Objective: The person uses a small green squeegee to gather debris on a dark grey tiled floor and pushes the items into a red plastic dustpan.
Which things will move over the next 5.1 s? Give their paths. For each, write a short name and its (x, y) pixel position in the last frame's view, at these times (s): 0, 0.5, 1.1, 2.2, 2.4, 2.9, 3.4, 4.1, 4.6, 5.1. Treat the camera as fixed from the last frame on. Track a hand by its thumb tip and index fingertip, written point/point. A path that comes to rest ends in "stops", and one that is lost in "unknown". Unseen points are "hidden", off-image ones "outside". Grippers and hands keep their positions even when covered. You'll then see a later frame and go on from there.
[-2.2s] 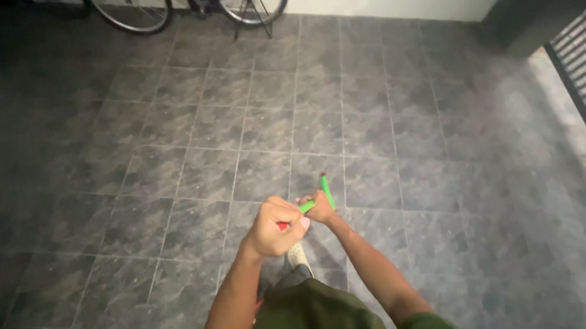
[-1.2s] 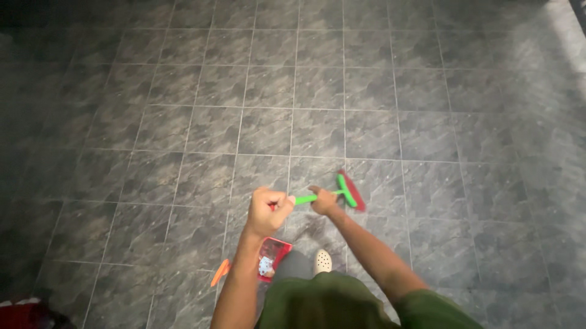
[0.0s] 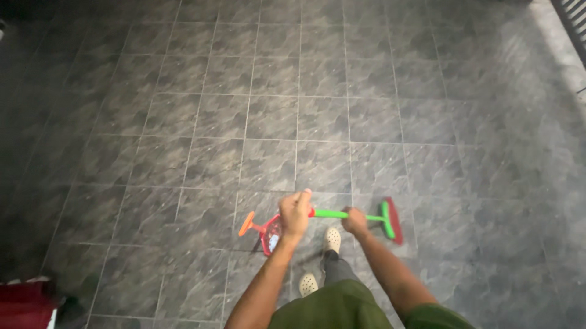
green broom with red bristles: (344, 216) (297, 242) (364, 280) outside outside outside outside outside outside outside
left hand: (304, 192)/(302, 210) (289, 262)/(280, 283) (345, 304)/(327, 320) outside outside outside outside outside outside outside
right hand: (341, 215)/(338, 209) (285, 232)/(286, 225) (355, 250)/(355, 245) outside outside outside outside outside outside outside

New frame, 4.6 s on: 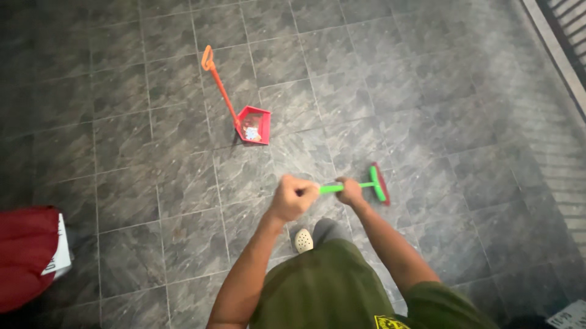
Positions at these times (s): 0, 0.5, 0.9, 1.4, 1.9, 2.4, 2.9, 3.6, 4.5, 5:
green broom with red bristles: (339, 188) (288, 188) (317, 173) (352, 165) (294, 107) (289, 82) (298, 63) (238, 8) (284, 2) (245, 3)
left hand: (318, 188)/(311, 198) (275, 196)/(260, 213) (290, 182)/(273, 197) (331, 152)/(318, 167) (306, 112)/(288, 129) (255, 51)/(242, 71) (268, 28)/(263, 47) outside outside outside
right hand: (334, 189)/(333, 176) (279, 189)/(279, 178) (314, 170)/(310, 160) (347, 167)/(352, 154) (283, 133)/(276, 129) (289, 95)/(285, 87) (295, 79)/(298, 75) (230, 64)/(232, 62) (286, 31)/(284, 24) (249, 42)/(244, 42)

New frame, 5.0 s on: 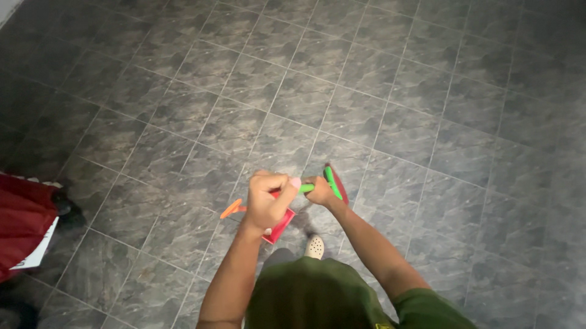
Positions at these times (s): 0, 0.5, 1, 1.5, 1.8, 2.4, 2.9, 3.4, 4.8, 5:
green broom with red bristles: (309, 188) (342, 171) (338, 167) (333, 171) (333, 164) (323, 118) (328, 101) (328, 84) (354, 104) (334, 102)
red dustpan with orange handle: (277, 225) (277, 225) (277, 225) (290, 229) (287, 227) (277, 157) (277, 115) (284, 117) (275, 112) (275, 112)
left hand: (294, 179)/(280, 195) (272, 172)/(268, 161) (267, 192)/(256, 182) (281, 213)/(276, 207) (267, 194)/(267, 188) (248, 133)/(248, 141) (247, 100)/(250, 111) (267, 95)/(269, 104) (331, 76)/(329, 96) (330, 65)/(328, 88)
right hand: (307, 189)/(302, 185) (340, 178)/(335, 174) (331, 171)/(325, 174) (327, 178)/(319, 177) (328, 169)/(320, 168) (319, 122)/(314, 120) (327, 100)/(319, 97) (328, 86)/(320, 80) (345, 121)/(343, 109) (318, 116)/(315, 113)

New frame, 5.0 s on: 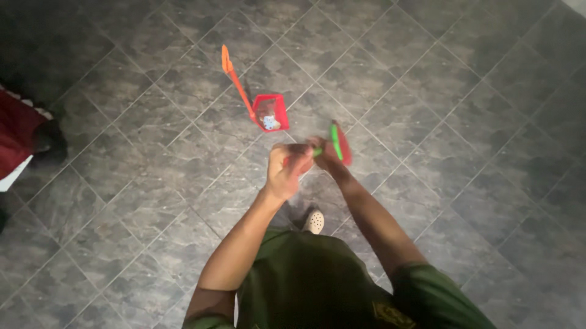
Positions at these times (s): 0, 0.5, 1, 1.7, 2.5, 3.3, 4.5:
green broom with red bristles: (319, 152) (314, 143) (386, 144) (347, 101) (371, 102) (366, 111) (415, 110)
left hand: (304, 148)/(296, 169) (301, 143)/(292, 165) (356, 113)/(342, 132) (347, 79)/(340, 93) (379, 93)/(363, 100) (405, 91)/(390, 113) (417, 100)/(398, 119)
right hand: (308, 143)/(308, 137) (306, 139)/(304, 134) (382, 141)/(391, 129) (314, 122)/(314, 118) (359, 112)/(361, 111) (338, 128)/(341, 124) (395, 113)/(396, 113)

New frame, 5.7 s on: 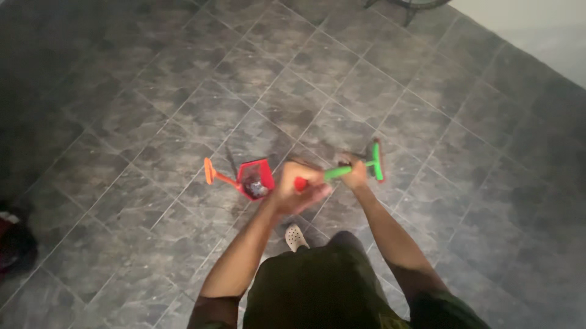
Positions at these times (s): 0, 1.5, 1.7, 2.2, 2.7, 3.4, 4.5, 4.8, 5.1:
green broom with red bristles: (345, 171) (335, 150) (335, 167) (303, 155) (322, 167) (323, 163) (311, 173) (282, 160) (287, 163)
left hand: (327, 188)/(303, 193) (299, 130)/(288, 153) (315, 153)/(305, 167) (294, 158)/(275, 176) (298, 146)/(280, 160) (322, 174)/(296, 185) (316, 191)/(288, 203) (276, 174)/(252, 192) (250, 167)/(227, 183)
right hand: (339, 165)/(340, 157) (334, 150)/(338, 149) (335, 165)/(339, 162) (285, 166)/(288, 163) (321, 166)/(325, 154) (302, 167)/(307, 162) (299, 182)/(292, 169) (266, 182)/(258, 171) (289, 165)/(284, 152)

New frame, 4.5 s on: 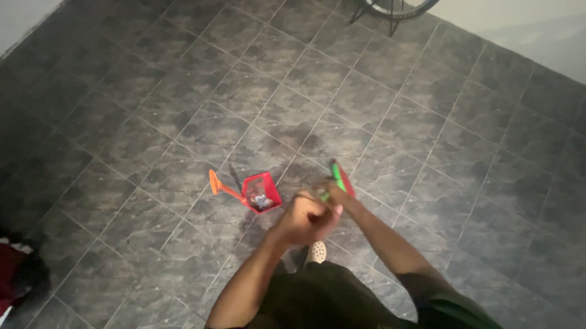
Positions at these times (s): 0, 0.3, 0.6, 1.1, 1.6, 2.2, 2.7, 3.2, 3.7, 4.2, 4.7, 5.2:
green broom with red bristles: (328, 194) (299, 184) (304, 187) (324, 184) (280, 182) (331, 175) (284, 186) (322, 182) (287, 196) (286, 190) (314, 184) (262, 191)
left hand: (338, 212)/(311, 226) (299, 198)/(276, 217) (272, 194)/(251, 210) (307, 187)/(292, 203) (257, 159)/(249, 181) (321, 183)/(307, 201) (278, 197)/(264, 223) (310, 208)/(291, 223) (265, 225)/(238, 248) (260, 223)/(236, 246) (306, 203)/(292, 218) (244, 215)/(226, 245)
right hand: (315, 204)/(307, 192) (283, 206)/(274, 196) (304, 188)/(298, 175) (321, 184)/(325, 178) (283, 185)/(287, 184) (323, 179)/(328, 168) (270, 202)/(273, 198) (318, 182)/(323, 177) (274, 214)/(272, 209) (283, 187)/(284, 182) (312, 183)/(309, 169) (263, 215)/(261, 210)

